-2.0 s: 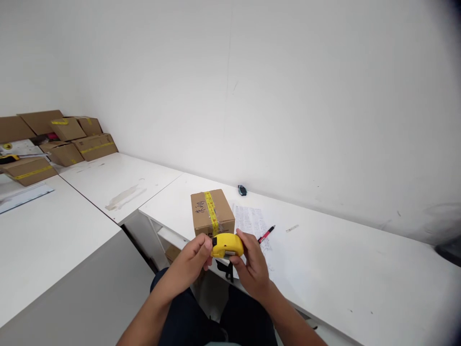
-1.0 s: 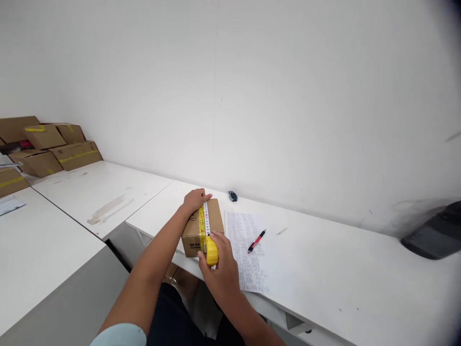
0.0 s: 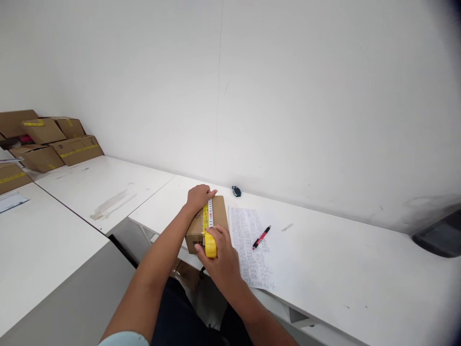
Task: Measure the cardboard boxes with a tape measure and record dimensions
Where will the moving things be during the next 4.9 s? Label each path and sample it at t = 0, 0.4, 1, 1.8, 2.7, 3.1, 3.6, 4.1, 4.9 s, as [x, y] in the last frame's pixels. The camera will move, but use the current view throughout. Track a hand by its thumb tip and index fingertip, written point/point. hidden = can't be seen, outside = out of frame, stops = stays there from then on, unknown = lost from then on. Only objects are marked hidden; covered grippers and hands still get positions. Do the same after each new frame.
small cardboard box with yellow tape: [207, 222] [207, 222] [207, 222] [207, 222] [200, 221] [190, 231] stops
yellow tape measure: [210, 244] [210, 246] [210, 246] [210, 246] [243, 240] [223, 239] [211, 270] [303, 245] [260, 241]
left hand: [216, 191]/[209, 198] [215, 188]/[209, 196] [215, 187]/[208, 196] [214, 186]/[205, 196] [196, 216]/[195, 203] [165, 228]/[175, 223] [196, 268]/[193, 282] [140, 215]/[132, 227] [153, 212]/[150, 221]
right hand: [201, 243]/[207, 229] [201, 246]/[206, 231] [201, 247]/[206, 233] [202, 247]/[206, 232] [235, 244]/[242, 233] [218, 239]/[223, 230] [208, 284]/[204, 260] [302, 250]/[303, 235] [260, 249]/[263, 230]

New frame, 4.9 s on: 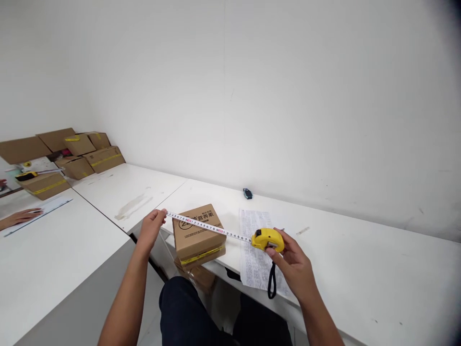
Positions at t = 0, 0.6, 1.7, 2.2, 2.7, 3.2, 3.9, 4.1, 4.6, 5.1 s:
yellow tape measure: [268, 240] [230, 207] [225, 207] [222, 213] [209, 273] [255, 253] [251, 251] [254, 253] [255, 247] [252, 245]
red and black pen: [274, 239] [274, 239] [274, 239] [274, 239] [274, 239] [274, 233] [285, 225] [302, 240] [302, 241] [294, 246]
left hand: [167, 211]/[164, 219] [164, 239]/[158, 252] [174, 229]/[173, 238] [178, 222]/[178, 233] unknown
right hand: [268, 248]/[272, 230] [232, 209]/[231, 195] [229, 212]/[224, 200] [231, 219]/[224, 202] [220, 280]/[209, 265] [292, 235]/[281, 223] [288, 229]/[286, 224] [291, 227]/[293, 226] [287, 230]/[284, 239] [280, 237]/[281, 249]

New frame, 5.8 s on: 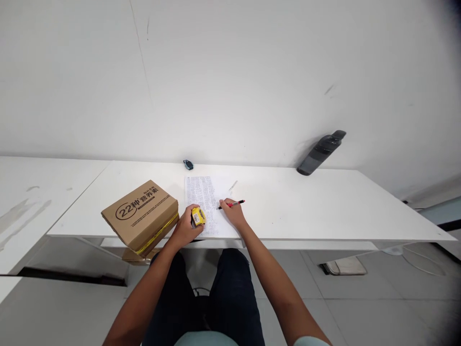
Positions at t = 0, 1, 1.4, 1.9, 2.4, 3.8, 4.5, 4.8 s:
yellow tape measure: [197, 216] [198, 216] [198, 215] [198, 218] [194, 258] [170, 196] [172, 200] [177, 233]
red and black pen: [232, 204] [233, 204] [232, 205] [231, 204] [211, 210] stops
left hand: [202, 225]/[198, 207] [204, 224]/[198, 205] [205, 223]/[198, 205] [205, 223]/[198, 207] [198, 273]/[188, 241] [97, 251]/[97, 272] [96, 239]/[107, 229] [94, 207]/[103, 202]
right hand: [221, 201]/[227, 210] [222, 201]/[228, 210] [222, 201]/[229, 210] [223, 200]/[227, 210] [217, 211]/[212, 198] [175, 195]/[174, 187] [172, 204]/[175, 191] [165, 247]/[178, 232]

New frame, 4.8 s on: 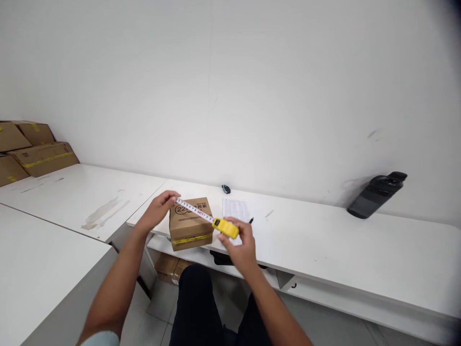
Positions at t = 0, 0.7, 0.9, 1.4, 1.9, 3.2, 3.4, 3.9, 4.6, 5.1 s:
small cardboard box with yellow tape: [191, 223] [191, 223] [191, 223] [191, 223] [182, 218] [211, 218] stops
yellow tape measure: [226, 228] [201, 230] [203, 231] [236, 246] [237, 245] [237, 254] [234, 257] [280, 264] [235, 270] [227, 231]
left hand: [177, 198]/[179, 197] [199, 197]/[199, 199] [199, 197]/[196, 203] [226, 224]/[233, 224] [172, 203]/[173, 197] [221, 247]/[218, 255] [221, 250]/[219, 266] [196, 196]/[191, 203] [223, 188]/[221, 194] [226, 193]/[223, 200]
right hand: [219, 234]/[228, 226] [195, 230]/[203, 221] [196, 232]/[203, 220] [226, 245]/[235, 232] [229, 245]/[239, 240] [233, 265]/[239, 243] [232, 268]/[236, 245] [276, 271]/[299, 255] [230, 273]/[250, 252] [223, 232]/[232, 217]

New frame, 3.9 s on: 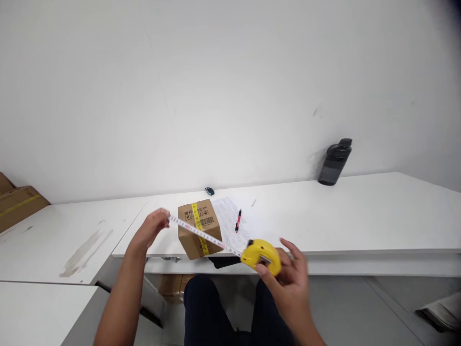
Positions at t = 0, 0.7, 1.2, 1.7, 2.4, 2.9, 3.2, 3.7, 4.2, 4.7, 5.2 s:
yellow tape measure: [261, 257] [225, 275] [213, 237] [204, 239] [200, 240] stops
red and black pen: [238, 220] [238, 220] [238, 220] [238, 220] [262, 213] [258, 214] stops
left hand: [173, 210]/[171, 218] [202, 195]/[203, 201] [206, 199]/[205, 207] [207, 198]/[207, 203] stops
right hand: [257, 265]/[276, 243] [218, 280]/[230, 254] [207, 239]/[212, 222] [253, 212]/[242, 205] [250, 211]/[250, 219] [246, 215]/[253, 223] [246, 215]/[254, 223] [247, 215]/[255, 222] [247, 215]/[256, 222] [248, 214]/[257, 220] [248, 214]/[253, 222]

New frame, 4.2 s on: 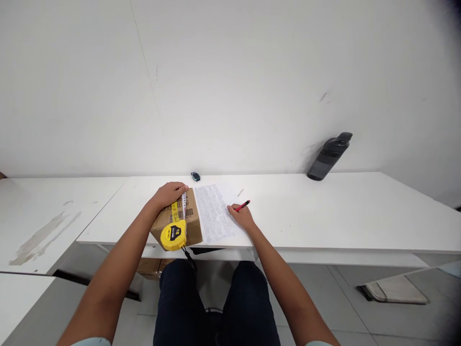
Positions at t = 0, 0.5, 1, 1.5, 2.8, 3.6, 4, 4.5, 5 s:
small cardboard box with yellow tape: [177, 216] [177, 216] [177, 216] [177, 216] [177, 216] [175, 219] [160, 226] stops
yellow tape measure: [174, 235] [174, 235] [174, 235] [177, 234] [200, 200] [242, 267] [219, 274] [187, 283] [251, 236]
red and black pen: [241, 207] [240, 206] [241, 207] [225, 212] [221, 214] stops
left hand: [188, 187]/[186, 195] [188, 187]/[186, 195] [188, 187]/[186, 196] [187, 188]/[184, 197] [155, 216]/[147, 229] [178, 235]/[170, 211] [144, 245]/[138, 234] [167, 287]/[171, 310] [122, 207]/[124, 216]
right hand: [229, 207]/[237, 215] [230, 207]/[238, 214] [230, 207]/[234, 215] [227, 211]/[224, 197] [199, 205]/[197, 189] [246, 270]/[244, 256] unknown

